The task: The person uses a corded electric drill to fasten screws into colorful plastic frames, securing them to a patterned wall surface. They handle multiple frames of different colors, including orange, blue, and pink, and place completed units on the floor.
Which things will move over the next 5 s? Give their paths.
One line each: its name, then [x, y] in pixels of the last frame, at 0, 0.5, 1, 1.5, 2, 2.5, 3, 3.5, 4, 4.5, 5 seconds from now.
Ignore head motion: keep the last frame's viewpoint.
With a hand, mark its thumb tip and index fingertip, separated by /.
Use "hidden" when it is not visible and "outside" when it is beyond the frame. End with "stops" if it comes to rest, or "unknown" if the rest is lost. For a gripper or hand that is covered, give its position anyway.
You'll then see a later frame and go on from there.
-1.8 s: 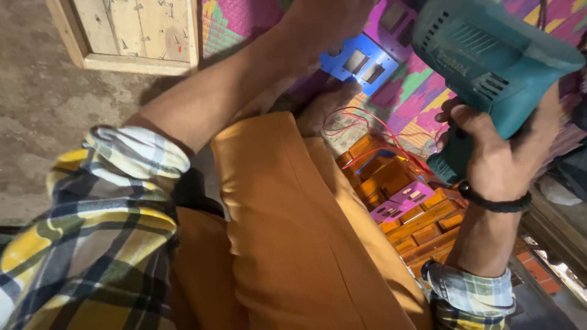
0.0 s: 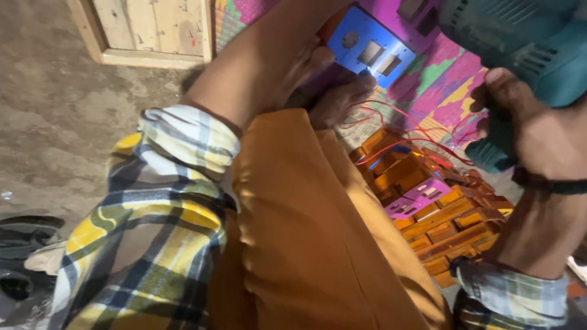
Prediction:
teal corded electric drill: [523, 50] [525, 53] [489, 80] [476, 81] [473, 79] [478, 81] [428, 107] [313, 203] [347, 199] [417, 150] [414, 145]
blue-faced wooden switch box: [370, 48] [370, 48] [370, 48] [370, 48] [446, 20] outside outside outside outside hidden hidden
pink-faced wooden switch box: [408, 14] [408, 14] [408, 14] [408, 14] outside outside outside outside outside hidden hidden
magenta-faced wooden switch box: [428, 191] [428, 191] [428, 191] [428, 191] [428, 191] [428, 191] [428, 191] [446, 146] [468, 37] outside outside
magenta-faced wooden switch box: [404, 208] [404, 208] [404, 208] [404, 208] [404, 208] [404, 208] [404, 208] [395, 170] [386, 65] [362, 45] [358, 51]
right hand: [499, 75]/[494, 68] [506, 106]/[541, 55] [489, 98]/[495, 84] [474, 105]/[474, 95] [470, 103]/[494, 85] [465, 108]/[491, 89] [405, 131]/[442, 114] [298, 227]/[324, 211] [333, 213]/[348, 201] [397, 175]/[421, 166] [396, 171]/[419, 163]

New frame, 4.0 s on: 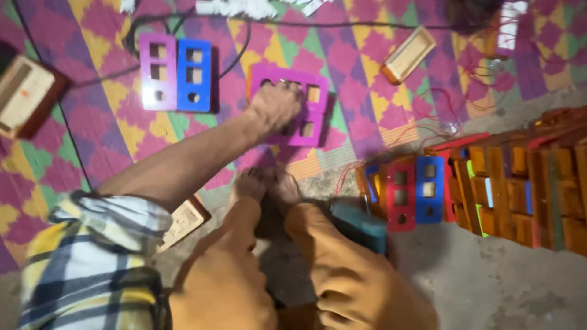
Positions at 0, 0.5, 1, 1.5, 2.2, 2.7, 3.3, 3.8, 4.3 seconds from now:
teal corded electric drill: [360, 225] [328, 167] [324, 165] [321, 157] [322, 141] [316, 134] [317, 131] [315, 133] [317, 128]
magenta-faced wooden switch box: [292, 89] [244, 102] [239, 113] stops
magenta-faced wooden switch box: [293, 127] [261, 131] [246, 141] stops
left hand: [287, 106]/[291, 95] [257, 121]/[256, 110] [282, 135]/[284, 136] [285, 138]/[287, 140] [274, 121]/[271, 122] [291, 121]/[280, 112] [278, 117]/[280, 111] [279, 114]/[279, 112] [282, 111]/[283, 109]
right hand: [353, 245]/[367, 224] [325, 194]/[344, 172] [325, 191]/[337, 173] [320, 187]/[327, 161] [329, 171]/[327, 139] [324, 166]/[323, 135] [327, 165]/[327, 132] [325, 168]/[324, 135] [324, 154]/[323, 135]

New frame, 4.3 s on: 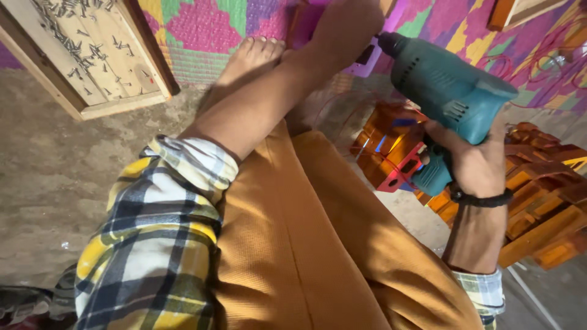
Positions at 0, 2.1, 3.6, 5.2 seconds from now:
teal corded electric drill: [449, 92] [472, 57] [494, 38] [479, 64]
left hand: [367, 25]/[368, 22] [378, 18]/[378, 14] unknown
right hand: [435, 125]/[449, 103] [457, 103]/[478, 62] [480, 81]/[499, 40] [469, 105]/[490, 58]

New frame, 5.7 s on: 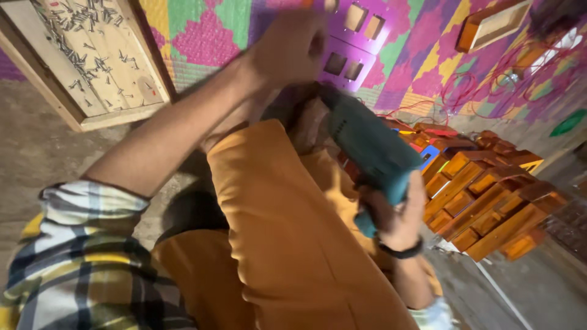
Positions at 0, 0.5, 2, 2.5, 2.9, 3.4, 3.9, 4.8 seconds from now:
teal corded electric drill: [374, 151] [370, 134] [375, 127] [381, 123] [375, 152] [422, 130] [403, 123] [401, 124]
left hand: [316, 57]/[316, 51] [314, 80]/[323, 56] [317, 74]/[322, 62] [320, 71]/[328, 54] [324, 78]/[326, 68] [277, 7]/[284, 11] outside outside
right hand: [366, 189]/[381, 157] [359, 174]/[378, 144] [366, 174]/[383, 144] [374, 164]/[392, 122] [377, 188]/[396, 138] [406, 171]/[422, 141] [388, 157]/[420, 125] [378, 154]/[412, 126]

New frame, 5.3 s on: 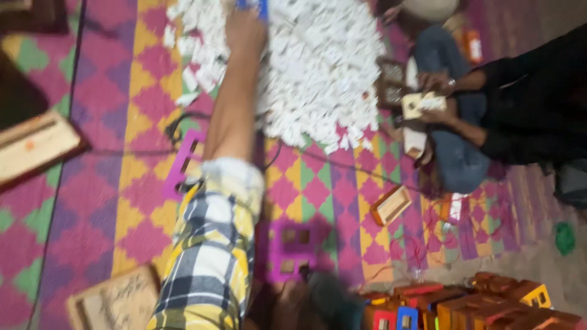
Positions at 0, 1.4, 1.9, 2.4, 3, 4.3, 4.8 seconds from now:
teal corded electric drill: [335, 301] [358, 311] [309, 321] [313, 319] [314, 318] [318, 304] [316, 304]
left hand: [257, 40]/[257, 27] [255, 322]/[248, 317] [267, 296]/[266, 277] [274, 293]/[271, 274] [273, 294]/[270, 281] [274, 293]/[270, 286] [267, 281]/[265, 275]
right hand: [353, 319]/[371, 289] outside/[361, 319] outside/[319, 322] outside/[319, 324] outside/[321, 326] outside/[320, 316] outside/[320, 316]

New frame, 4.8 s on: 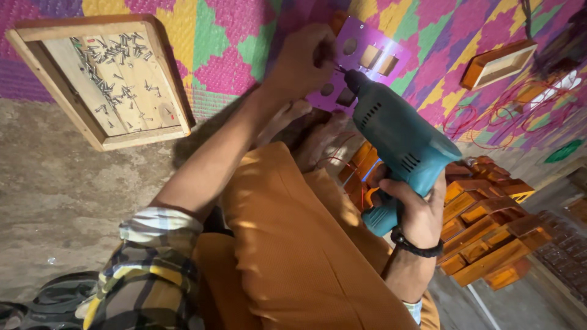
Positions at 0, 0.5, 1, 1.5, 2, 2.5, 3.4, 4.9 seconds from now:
teal corded electric drill: [404, 138] [406, 138] [403, 139] [407, 136] [429, 118] [426, 108] [451, 208] [404, 158]
magenta-faced wooden switch box: [369, 55] [369, 55] [369, 55] [369, 55] [369, 55] [369, 55] [363, 43] [371, 52]
left hand: [327, 59]/[330, 50] [332, 66]/[337, 55] [333, 65]/[336, 56] [337, 71]/[345, 58] [337, 76]/[334, 70] [336, 70]/[336, 62] [338, 49]/[337, 47] [329, 56]/[333, 43]
right hand: [386, 182]/[399, 153] [386, 181]/[403, 148] [385, 181]/[402, 151] [388, 177]/[388, 153] [414, 167]/[416, 133] [412, 159]/[414, 124] [438, 257]/[441, 222] [385, 205]/[413, 161]

